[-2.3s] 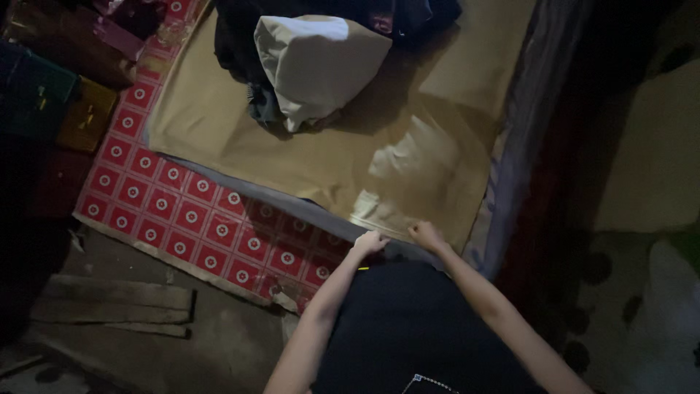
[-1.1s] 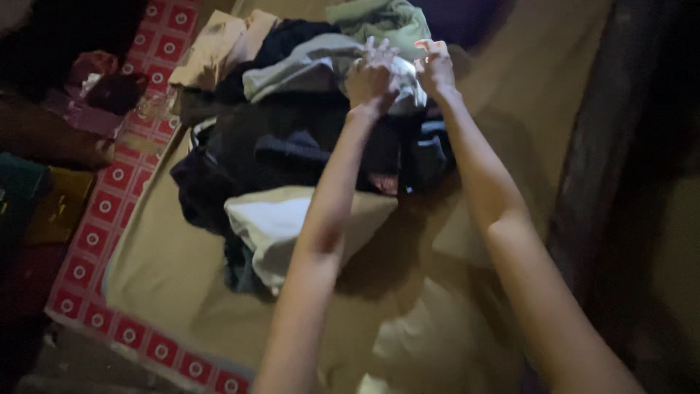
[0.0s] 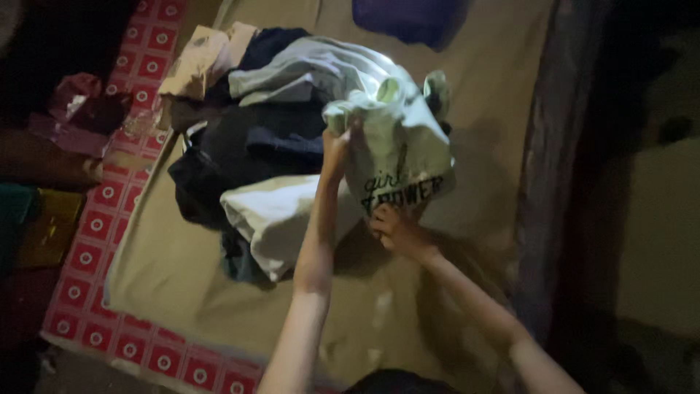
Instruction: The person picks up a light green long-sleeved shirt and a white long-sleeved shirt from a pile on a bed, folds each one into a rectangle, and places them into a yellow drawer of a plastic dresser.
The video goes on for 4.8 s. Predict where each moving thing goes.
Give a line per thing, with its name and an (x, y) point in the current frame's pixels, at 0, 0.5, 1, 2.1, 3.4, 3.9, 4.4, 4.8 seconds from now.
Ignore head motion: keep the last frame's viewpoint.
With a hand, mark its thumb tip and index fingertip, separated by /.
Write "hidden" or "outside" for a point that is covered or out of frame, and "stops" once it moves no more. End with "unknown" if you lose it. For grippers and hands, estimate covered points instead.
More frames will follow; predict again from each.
light green long-sleeved shirt: (396, 148) (406, 218) (414, 229) (411, 271) (419, 217) (419, 217) (433, 234) (433, 235)
left hand: (355, 121)/(351, 114) (386, 298)/(408, 281) (410, 253)/(415, 224) (331, 272)/(336, 259) (382, 188)/(366, 175) (339, 237)/(345, 238) (396, 280)/(392, 272) (421, 300)/(414, 294)
right hand: (379, 230)/(379, 229) (445, 245)/(446, 244) (429, 284)/(414, 250) (494, 270)/(498, 249) (448, 194)/(477, 169) (473, 257)/(497, 249) (443, 277)/(444, 275) (438, 279)/(439, 268)

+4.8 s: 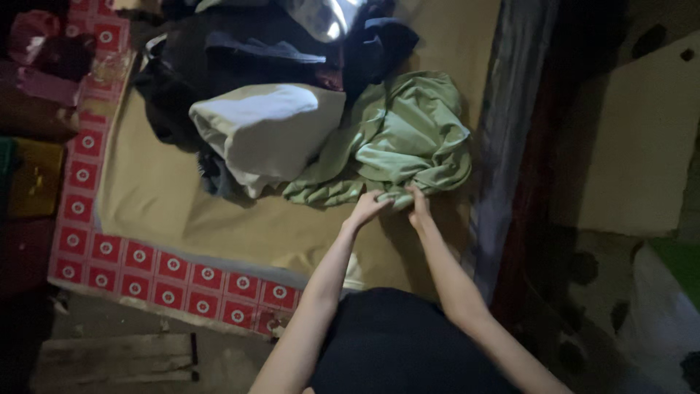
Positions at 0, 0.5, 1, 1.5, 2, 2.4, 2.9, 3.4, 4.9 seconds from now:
light green long-sleeved shirt: (402, 142) (400, 169) (399, 172) (402, 165) (394, 184) (396, 183) (396, 183) (396, 183) (380, 181)
white long-sleeved shirt: (266, 131) (266, 131) (266, 131) (266, 131) (266, 131) (266, 131) (279, 129) (269, 133) (259, 69)
pile of dark clothes: (241, 57) (241, 57) (241, 57) (241, 57) (241, 57) (241, 57) (241, 57) (252, 67) (194, 57)
left hand: (391, 201)/(386, 199) (367, 270)/(365, 267) (366, 222)/(359, 213) (383, 202)/(369, 177) (345, 249)/(341, 237) (324, 207)/(302, 205) (288, 151)/(243, 143) (308, 153)/(282, 143) (297, 136)/(291, 131)
right hand: (406, 182)/(408, 174) (413, 239)/(430, 229) (408, 226)/(408, 224) (437, 238)/(421, 244) (431, 243)/(427, 247) (455, 192)/(476, 188) (346, 117)/(364, 80) (330, 96)/(337, 70) (432, 94)/(435, 88)

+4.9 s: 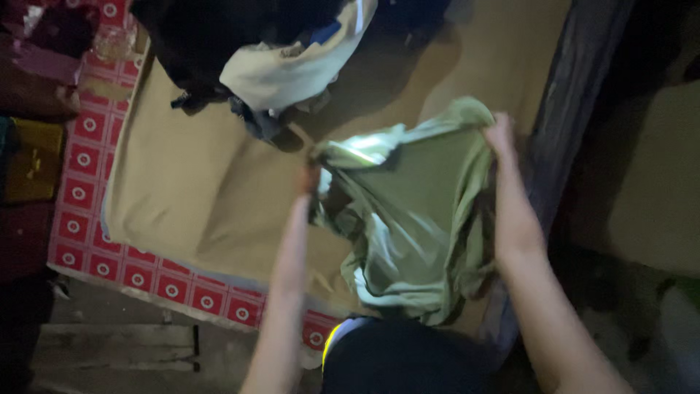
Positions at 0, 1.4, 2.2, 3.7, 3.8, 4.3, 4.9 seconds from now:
light green long-sleeved shirt: (410, 208) (364, 178) (368, 198) (389, 196) (393, 196) (393, 187) (382, 185)
left hand: (324, 155)/(317, 148) (339, 255)/(328, 258) (363, 279)/(356, 263) (426, 102)/(430, 91) (425, 96)/(425, 89) (403, 78)/(429, 91) (337, 106)/(343, 106)
right hand: (476, 120)/(479, 112) (454, 255)/(455, 242) (474, 239)/(498, 224) (593, 107)/(577, 92) (593, 109)/(578, 95) (524, 102)/(515, 88) (451, 147)/(473, 118)

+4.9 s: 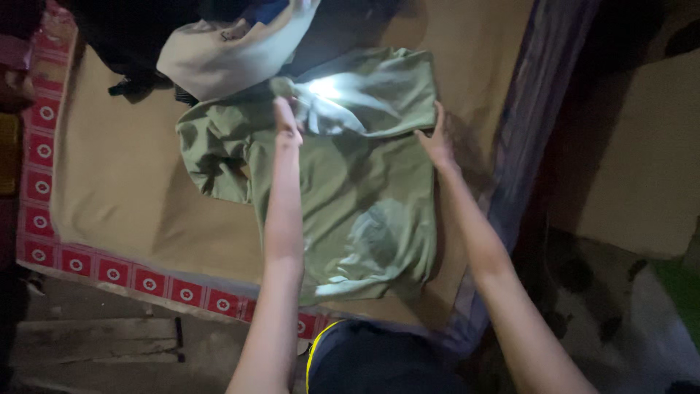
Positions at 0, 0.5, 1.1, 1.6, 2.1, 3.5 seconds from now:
light green long-sleeved shirt: (345, 175) (330, 176) (320, 176) (319, 181) (319, 174) (314, 172)
left hand: (291, 90)/(299, 90) (251, 115)/(215, 100) (373, 193)/(376, 196) (367, 252)/(369, 254) (374, 277)/(373, 264) (157, 125)/(171, 109)
right hand: (416, 132)/(437, 101) (402, 160)/(417, 136) (398, 258)/(418, 232) (398, 280)/(403, 267) (393, 270)/(392, 269) (372, 104)/(370, 91)

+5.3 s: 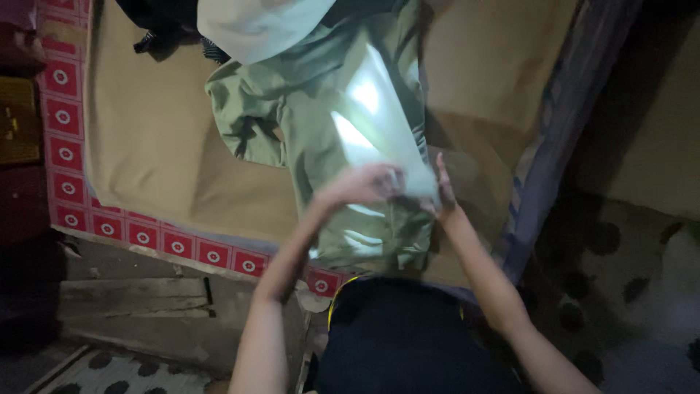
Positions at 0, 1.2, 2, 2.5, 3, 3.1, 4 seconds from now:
light green long-sleeved shirt: (355, 137) (353, 137) (357, 134) (338, 136) (344, 133) (342, 133) (284, 134)
left hand: (381, 179)/(381, 167) (386, 206)/(380, 207) (273, 143)/(271, 143) (142, 151)/(137, 151) (126, 142)/(140, 144) (110, 140)/(116, 138) (198, 137)/(176, 102)
right hand: (434, 161)/(403, 165) (412, 217)/(420, 229) (298, 177)/(305, 180) (295, 139)/(298, 142) (247, 131)/(248, 127) (246, 134)/(247, 131) (225, 118)/(225, 98)

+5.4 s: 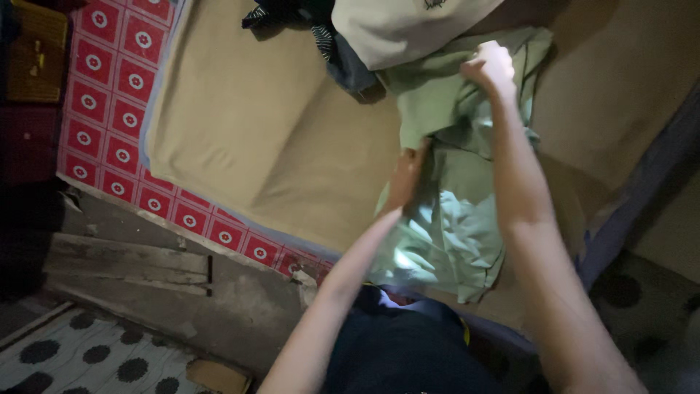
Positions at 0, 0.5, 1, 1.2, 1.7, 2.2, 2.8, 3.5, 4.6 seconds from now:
light green long-sleeved shirt: (459, 164) (461, 169) (462, 167) (463, 172) (468, 180) (464, 181) (460, 178) (465, 164) (469, 165)
left hand: (415, 166)/(425, 143) (406, 220)/(392, 202) (413, 286)/(413, 271) (408, 265)/(398, 255) (399, 261)/(398, 266) (400, 273)/(396, 274) (408, 279)/(401, 286) (445, 178)/(438, 165) (459, 83)/(452, 84)
right hand: (466, 69)/(474, 61) (465, 97)/(482, 72) (407, 242)/(406, 245) (424, 247)/(418, 249) (443, 259)/(438, 251) (451, 255)/(448, 249) (443, 260)/(445, 261) (622, 141)/(630, 144) (437, 290)/(436, 284)

